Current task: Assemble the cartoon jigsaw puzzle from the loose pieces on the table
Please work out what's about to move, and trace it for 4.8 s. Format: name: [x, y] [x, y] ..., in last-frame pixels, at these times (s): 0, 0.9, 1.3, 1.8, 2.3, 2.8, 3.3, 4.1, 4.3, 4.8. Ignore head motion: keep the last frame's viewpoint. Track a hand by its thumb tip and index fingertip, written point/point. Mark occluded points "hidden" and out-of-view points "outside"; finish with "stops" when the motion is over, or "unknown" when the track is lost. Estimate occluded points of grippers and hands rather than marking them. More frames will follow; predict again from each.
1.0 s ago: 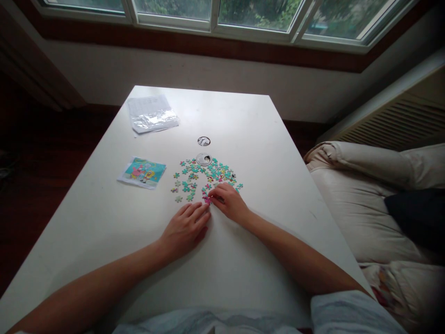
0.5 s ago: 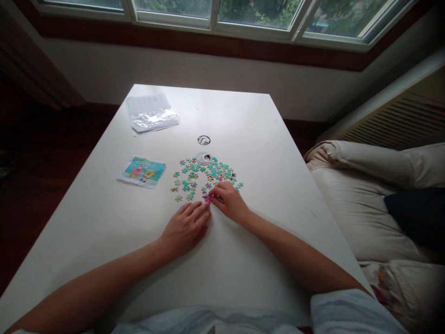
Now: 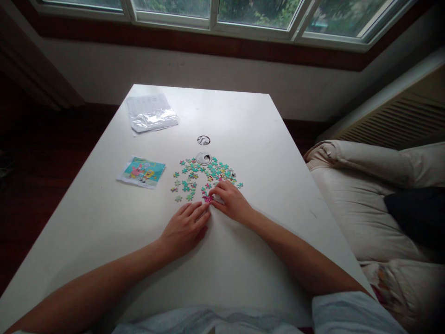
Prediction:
left hand: [204, 226]/[211, 215] [203, 223]/[210, 213] [201, 220]/[210, 208] [201, 218]/[209, 203] [200, 215]/[205, 208] [198, 209]/[203, 204] [198, 207]/[201, 205] [197, 209]/[201, 207] [198, 208]/[201, 206] [198, 204]/[199, 203]
right hand: [211, 202]/[210, 198] [212, 198]/[211, 195] [213, 197]/[212, 195] [211, 197]/[211, 195] [213, 197]/[215, 196] [210, 198]/[209, 195] [213, 195]/[211, 189] [213, 192]/[214, 191] [214, 194]/[213, 193] [210, 199]/[207, 194]

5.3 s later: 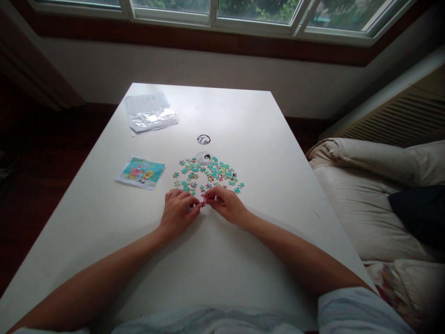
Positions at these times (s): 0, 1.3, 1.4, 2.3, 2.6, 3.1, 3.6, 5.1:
right hand: [209, 201]/[205, 199] [205, 206]/[207, 206] [205, 206]/[207, 206] [205, 206]/[208, 208] [211, 196]/[213, 201] [210, 197]/[212, 201] [207, 204]/[207, 204] [210, 203]/[213, 204]

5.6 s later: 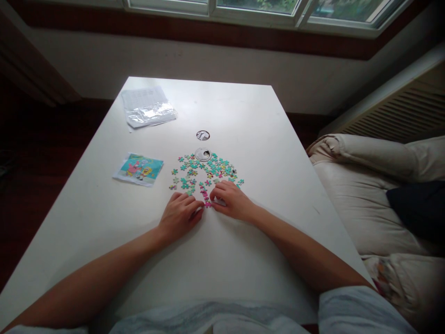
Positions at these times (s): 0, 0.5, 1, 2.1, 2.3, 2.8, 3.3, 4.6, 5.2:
pink puzzle piece: [208, 205] [208, 204] [207, 202] [210, 195] [210, 195] [212, 195] [212, 192] [211, 193] [208, 197]
right hand: [211, 203]/[213, 202] [209, 205]/[212, 202] [212, 201]/[213, 201] [211, 198]/[212, 197] [211, 198]/[211, 196] [214, 196]/[214, 197] [213, 192]/[211, 191] [213, 193]/[213, 193] [212, 195]/[211, 197]

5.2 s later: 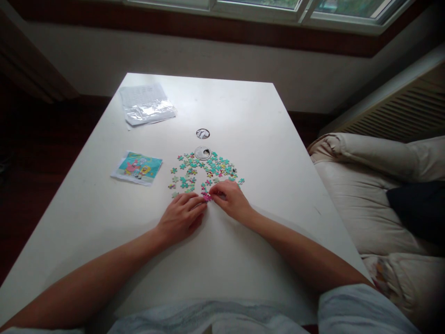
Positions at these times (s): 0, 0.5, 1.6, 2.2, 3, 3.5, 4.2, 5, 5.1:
left hand: [201, 215]/[208, 208] [201, 214]/[208, 207] [200, 214]/[209, 206] [204, 217]/[209, 199] [200, 213]/[203, 212] [205, 229]/[207, 226] [204, 227]/[209, 224] [199, 215]/[208, 206] [199, 214]/[207, 204]
right hand: [212, 195]/[211, 197] [211, 195]/[211, 197] [215, 196]/[212, 197] [223, 177]/[220, 175] [222, 183]/[221, 182] [223, 185]/[222, 184] [225, 181]/[221, 179] [212, 202]/[207, 202] [213, 198]/[207, 196]

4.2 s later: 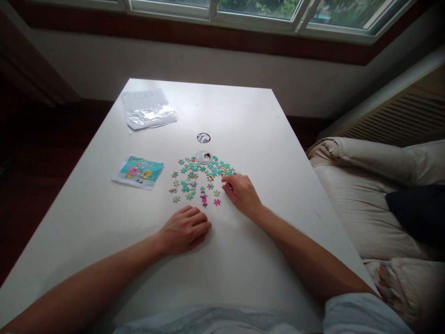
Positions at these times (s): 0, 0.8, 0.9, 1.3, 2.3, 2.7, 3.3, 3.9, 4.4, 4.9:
pink puzzle piece: [217, 202] [209, 203] [211, 200] [213, 193] [209, 198] [208, 198] [208, 195] [209, 191] stops
left hand: [206, 231]/[210, 228] [201, 219]/[209, 210] [200, 219]/[209, 208] [200, 217]/[209, 202] [201, 216]/[208, 207] stops
right hand: [226, 185]/[222, 183] [213, 206]/[208, 207] [214, 202]/[209, 201] [218, 194]/[213, 193] [210, 204]/[208, 196] [210, 204]/[210, 198] [210, 199]/[210, 195] stops

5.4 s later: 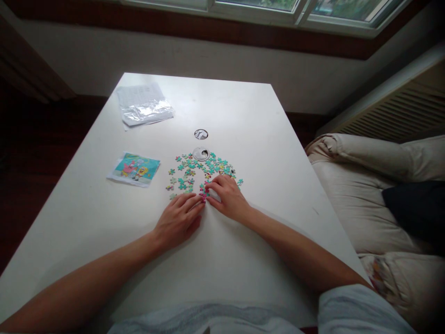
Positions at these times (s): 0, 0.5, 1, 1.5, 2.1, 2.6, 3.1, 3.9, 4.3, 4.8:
right hand: [207, 197]/[206, 190] [208, 197]/[206, 191] [208, 194]/[207, 194] [211, 194]/[207, 194] [209, 193]/[204, 192] [210, 195]/[209, 192] [211, 195]/[208, 190] [208, 196]/[206, 190] [212, 192]/[213, 193] [215, 191]/[216, 192]

